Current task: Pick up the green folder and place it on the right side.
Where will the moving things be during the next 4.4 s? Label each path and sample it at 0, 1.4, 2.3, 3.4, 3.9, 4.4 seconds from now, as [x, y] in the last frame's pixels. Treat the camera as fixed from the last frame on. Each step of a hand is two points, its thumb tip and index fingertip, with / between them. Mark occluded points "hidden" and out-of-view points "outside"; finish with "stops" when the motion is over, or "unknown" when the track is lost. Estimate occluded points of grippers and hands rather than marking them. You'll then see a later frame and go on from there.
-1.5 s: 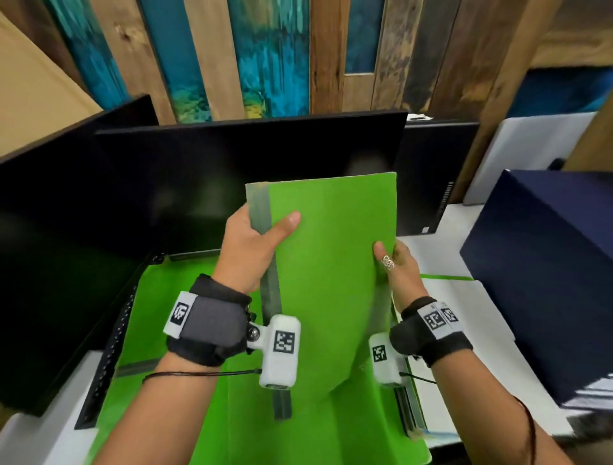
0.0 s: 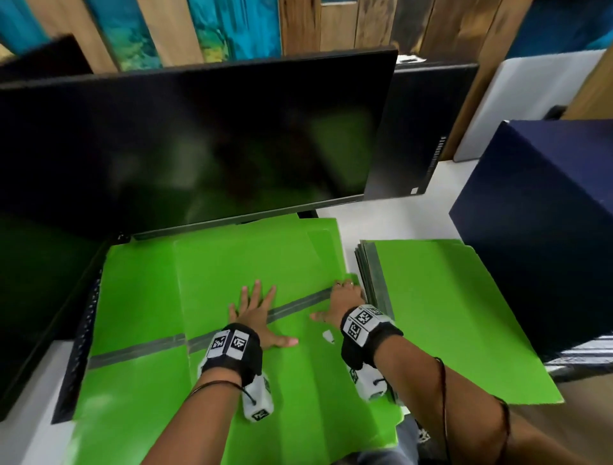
green folder with white mark: [283, 321] [246, 266] [400, 298] [449, 317] stops
green folder with grey spine: [139, 331] [139, 331] [139, 331] [174, 324] [176, 316] [264, 231]
left hand: [295, 346]/[274, 286] [265, 234]/[242, 219] [348, 275]/[326, 235] [242, 362]/[249, 290] [251, 329]/[236, 262] [277, 206]/[258, 186]
right hand: [311, 312]/[339, 282] [313, 241]/[359, 215] [437, 287]/[460, 263] [252, 342]/[270, 338] [279, 309]/[264, 292] [307, 237]/[356, 218]

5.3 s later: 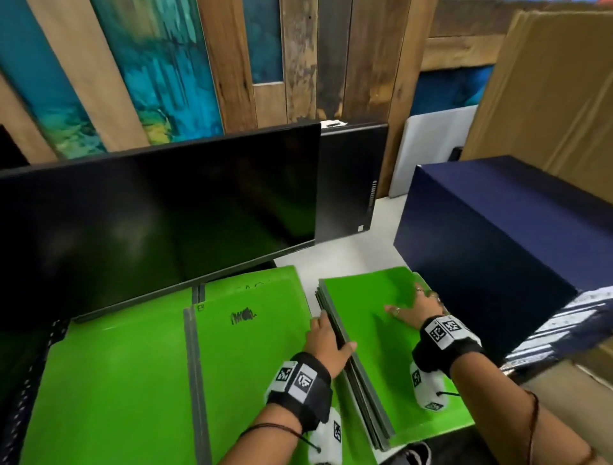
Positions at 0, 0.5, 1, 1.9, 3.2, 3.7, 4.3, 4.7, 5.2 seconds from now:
green folder with grey spine: [393, 345] [411, 336] [411, 336] [411, 336] hidden hidden hidden hidden hidden
green folder with black scribble: [201, 383] [203, 386] [152, 445] [132, 438] [376, 362] [398, 350] [420, 352] stops
green folder with grey spine: [194, 416] [194, 416] [194, 416] [194, 416] [194, 416] [194, 416] [214, 440] [201, 422] [217, 376]
left hand: [354, 342]/[322, 312] [229, 360]/[188, 331] [223, 406]/[166, 375] [222, 302]/[129, 244] [326, 325]/[315, 324] [324, 320]/[315, 309] [220, 380]/[184, 356] [192, 326]/[172, 333] [233, 308]/[173, 263]
right hand: [385, 308]/[416, 281] [295, 322]/[302, 328] [272, 328]/[303, 317] [309, 275]/[300, 274] [376, 292]/[423, 271] [398, 314]/[415, 302] [262, 364]/[261, 327] [236, 353]/[248, 318] [245, 292]/[260, 257]

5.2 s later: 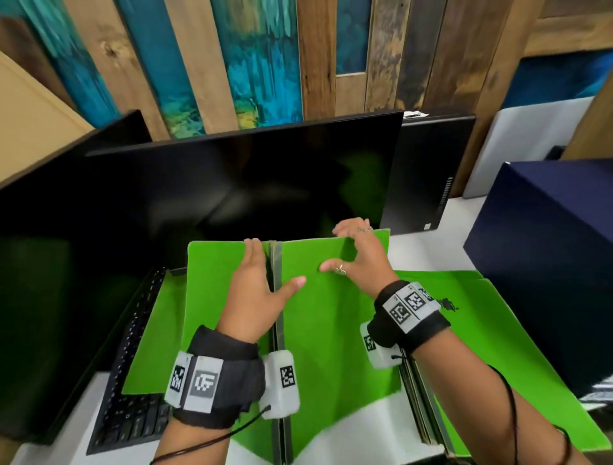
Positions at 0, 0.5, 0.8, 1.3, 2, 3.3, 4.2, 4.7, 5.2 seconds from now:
green folder with grey spine: [287, 331] [352, 276] [380, 292] [469, 347] [475, 421] stops
green folder labelled TASK LIST: [161, 336] [161, 336] [161, 336] [161, 336] [282, 338] [227, 362] [382, 304] [501, 299] [497, 269]
left hand: [305, 276]/[258, 231] [327, 228]/[323, 196] [322, 214]/[311, 210] [408, 340]/[394, 319] [281, 355]/[269, 318] [267, 311]/[210, 273] [351, 253]/[328, 231] [425, 300]/[392, 282] [419, 295]/[386, 310]
right hand: [315, 266]/[330, 237] [370, 231]/[402, 217] [418, 257]/[431, 246] [476, 315]/[532, 304] [335, 329]/[337, 306] [361, 251]/[357, 262] [418, 249]/[439, 229] [479, 304]/[496, 305] [467, 304]/[497, 327]

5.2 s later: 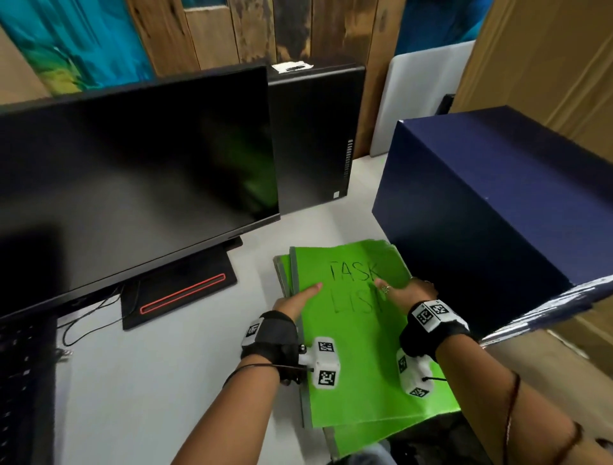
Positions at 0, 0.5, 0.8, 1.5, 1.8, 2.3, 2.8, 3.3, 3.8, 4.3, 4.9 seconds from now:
green folder labelled TASK LIST: [362, 331] [365, 330] [333, 332] [220, 315] [232, 317] [239, 314] [229, 317] [228, 313] [264, 289] [334, 322] [337, 271]
stack of green folders: [362, 340] [366, 339] [333, 331] [225, 298] [235, 299] [241, 296] [233, 298] [233, 298] [263, 280] [331, 321] [333, 277]
left hand: [327, 282]/[299, 299] [322, 291]/[299, 298] [286, 294]/[267, 289] [44, 226]/[99, 208] [93, 252]/[92, 229] [121, 233]/[95, 219] [111, 231]/[117, 213] [181, 323]/[159, 266] [223, 315]/[181, 282] [297, 312]/[266, 308] [307, 266]/[264, 263]
right hand: [375, 279]/[404, 293] [378, 266]/[418, 279] [354, 251]/[372, 254] [329, 186]/[298, 190] [309, 198]/[305, 190] [302, 191]/[304, 173] [323, 191]/[299, 197] [278, 265]/[321, 196] [312, 282]/[328, 258] [358, 287]/[381, 278] [360, 242]/[377, 227]

